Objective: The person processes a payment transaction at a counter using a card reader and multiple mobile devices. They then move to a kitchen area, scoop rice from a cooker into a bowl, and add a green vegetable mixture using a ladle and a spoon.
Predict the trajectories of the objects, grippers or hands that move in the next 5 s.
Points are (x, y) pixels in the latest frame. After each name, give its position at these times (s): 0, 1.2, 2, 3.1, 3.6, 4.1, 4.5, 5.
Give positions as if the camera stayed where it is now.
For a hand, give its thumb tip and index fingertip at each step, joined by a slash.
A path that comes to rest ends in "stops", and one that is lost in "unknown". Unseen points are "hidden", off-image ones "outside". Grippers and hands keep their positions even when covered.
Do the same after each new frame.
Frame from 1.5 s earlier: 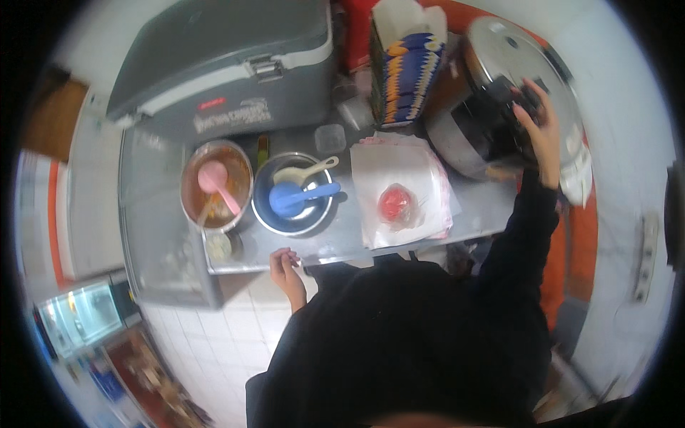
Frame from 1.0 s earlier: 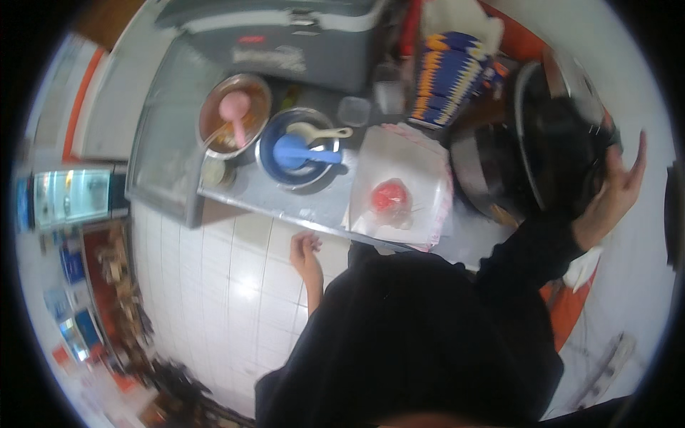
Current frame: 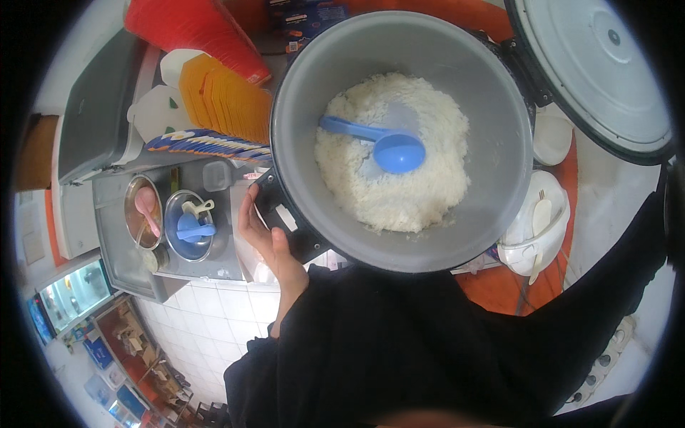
rice cooker lid: (601, 59) (590, 97) stops
blue plastic ladle: (387, 147) (384, 148) (397, 133) (365, 166) (361, 185) (380, 124) (398, 145) (367, 196)
left hand: (274, 227)/(246, 195) (278, 225)/(257, 207) (274, 225)/(260, 206) (271, 233)/(254, 217) (267, 229)/(254, 212) (266, 236)/(253, 220) (272, 232)/(259, 220) (277, 229)/(259, 224)
right hand: (609, 100)/(612, 85) (375, 138)/(369, 126) (441, 154)/(438, 137) (403, 186)/(396, 172) (402, 218)/(395, 200) (416, 126)/(413, 116) (435, 140)/(425, 130) (411, 225)/(406, 198)

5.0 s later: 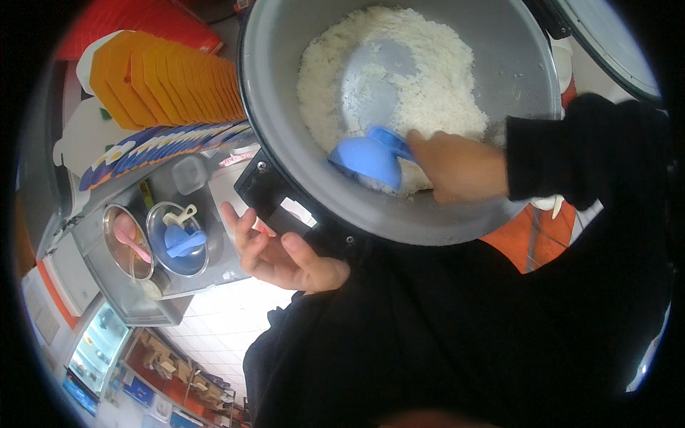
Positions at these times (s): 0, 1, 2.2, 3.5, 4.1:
blue plastic ladle: (377, 154) (466, 162) (228, 155) (200, 196) hidden
blue plastic ladle: (182, 242) (182, 242) (190, 253) (197, 242) (197, 242)
cream rice paddle: (180, 217) (180, 217) (181, 246) stops
round translucent jar lid: (152, 289) (152, 289) (152, 289) (152, 289) (162, 279)
left hand: (285, 234)/(259, 234) (253, 241)/(240, 230) (188, 255)/(194, 246) (218, 313)/(216, 307) (199, 333)/(198, 329)
right hand: (439, 180)/(426, 149) (513, 258)/(475, 230) (240, 196)/(238, 171) (196, 223)/(179, 216) (161, 272)/(156, 285)

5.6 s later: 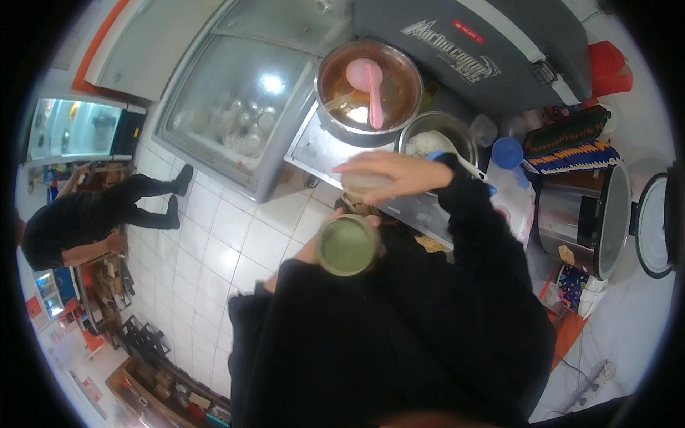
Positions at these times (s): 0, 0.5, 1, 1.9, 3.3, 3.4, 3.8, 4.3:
jar of green paste: (347, 245) (295, 211) (324, 178) (397, 148) (374, 151) (376, 151) (393, 152) (399, 147)
round translucent jar lid: (365, 180) (379, 174) (379, 174) (379, 174) (379, 174) (379, 174) hidden hidden
lime green tongs: (424, 96) (424, 96) (429, 99) (477, 181) (463, 171) (461, 171) (474, 176) (468, 163)
left hand: (340, 209)/(375, 223) (281, 192)/(307, 176) (317, 157)/(343, 151) (356, 130)/(388, 122) (339, 141)/(370, 135) (339, 141)/(371, 135) (356, 134)/(382, 131) (363, 130)/(394, 129)
right hand: (372, 207)/(341, 179) (431, 111)/(430, 112) (424, 95)/(433, 98) (483, 185)/(497, 173) (462, 187)/(467, 176) (462, 186)/(466, 176) (484, 186)/(493, 175) (498, 171)/(493, 167)

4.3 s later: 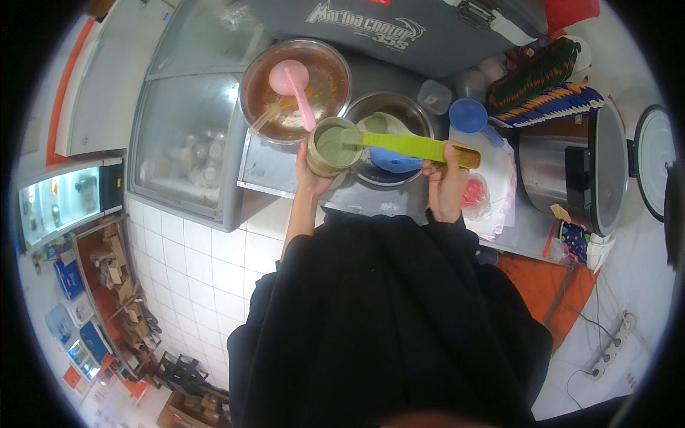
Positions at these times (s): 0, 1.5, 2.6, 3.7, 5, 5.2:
blue plastic ladle: (398, 158) (398, 158) (398, 158) (355, 161) (348, 144) (345, 145)
cream rice paddle: (396, 125) (396, 125) (396, 125) (402, 128) (381, 150) (394, 127)
jar of green paste: (335, 147) (256, 196) (296, 162) stops
round translucent jar lid: hidden (326, 172) (295, 161) stops
lime green tongs: (412, 147) (382, 74) stops
left hand: (295, 140)/(330, 127) (230, 205)/(252, 171) (274, 199)/(265, 191) (368, 193)/(347, 179) (370, 174)/(361, 170) (367, 175)/(358, 170)
right hand: (451, 148)/(446, 143) (320, 188)/(312, 156) (284, 180)/(276, 157) (415, 136)/(417, 129) (391, 162)/(396, 159) (412, 144)/(415, 143)

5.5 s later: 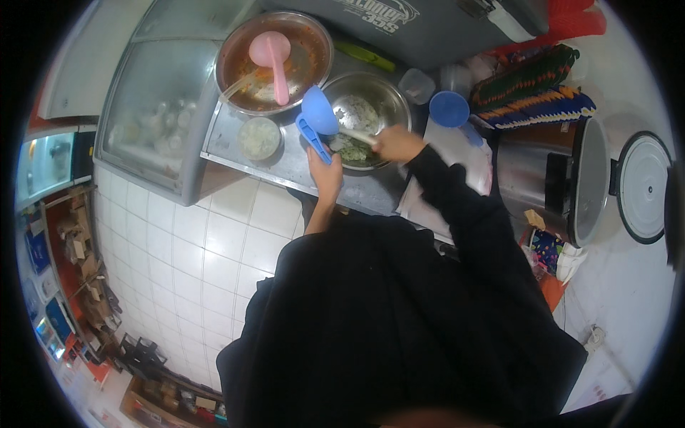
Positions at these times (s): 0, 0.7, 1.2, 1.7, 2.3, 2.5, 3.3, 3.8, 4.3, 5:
cream rice paddle: (356, 135) (374, 153) (370, 140) (371, 111) (379, 101) (350, 135) (369, 133) (357, 144) (393, 108) (352, 136)
right hand: (378, 148)/(380, 143) (384, 149)/(390, 167) (391, 147)/(395, 162) (386, 137)/(388, 134) (382, 141)/(382, 138) (376, 139)/(378, 137) (383, 140)/(383, 157) (386, 148)/(386, 147) (402, 138)/(403, 138) (364, 130)/(361, 148)

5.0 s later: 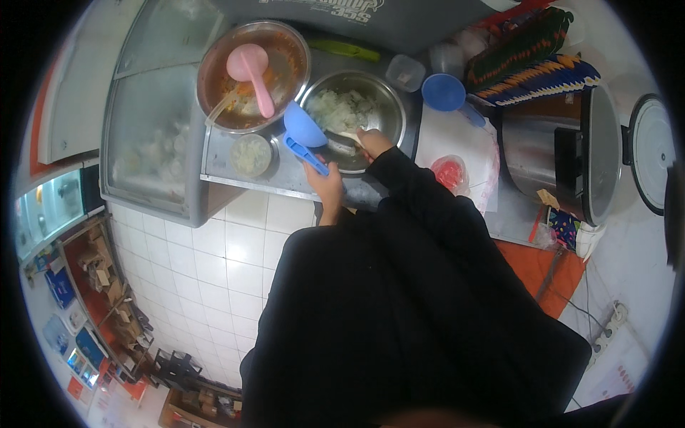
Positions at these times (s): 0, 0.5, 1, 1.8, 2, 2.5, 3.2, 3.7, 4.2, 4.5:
blue plastic ladle: (304, 136) (304, 135) (303, 137) (307, 136) (305, 136) (303, 136) (306, 134) (298, 132) (276, 158) (271, 164)
cream rice paddle: (347, 135) (353, 121) (355, 124) (355, 142) (360, 131) (367, 99) (362, 117) (352, 116) (335, 148) (335, 148)
red mold in clear plastic: (448, 173) (448, 173) (448, 173) (448, 173) (448, 173) (448, 173) (448, 173) (448, 173) (447, 164) (404, 113)
small steel mixing bowl: (352, 121) (354, 122) (351, 123) (355, 123) (355, 123) (352, 124) (354, 123) (350, 120) (329, 140) (324, 145)
left hand: (330, 164)/(321, 158) (330, 163)/(321, 159) (329, 163)/(319, 157) (331, 163)/(321, 156) (331, 163)/(321, 157) (331, 163)/(321, 157) (331, 163)/(321, 156) (323, 158)/(314, 153) (303, 180)/(295, 175) (299, 185)/(292, 181)
right hand: (358, 128)/(358, 146) (373, 138)/(377, 136) (375, 138)/(380, 138) (363, 133)/(366, 155) (376, 132)/(375, 152) (385, 121)/(389, 118) (375, 139)/(379, 137) (366, 141)/(368, 129) (433, 177)/(449, 144) (400, 116)/(417, 87)

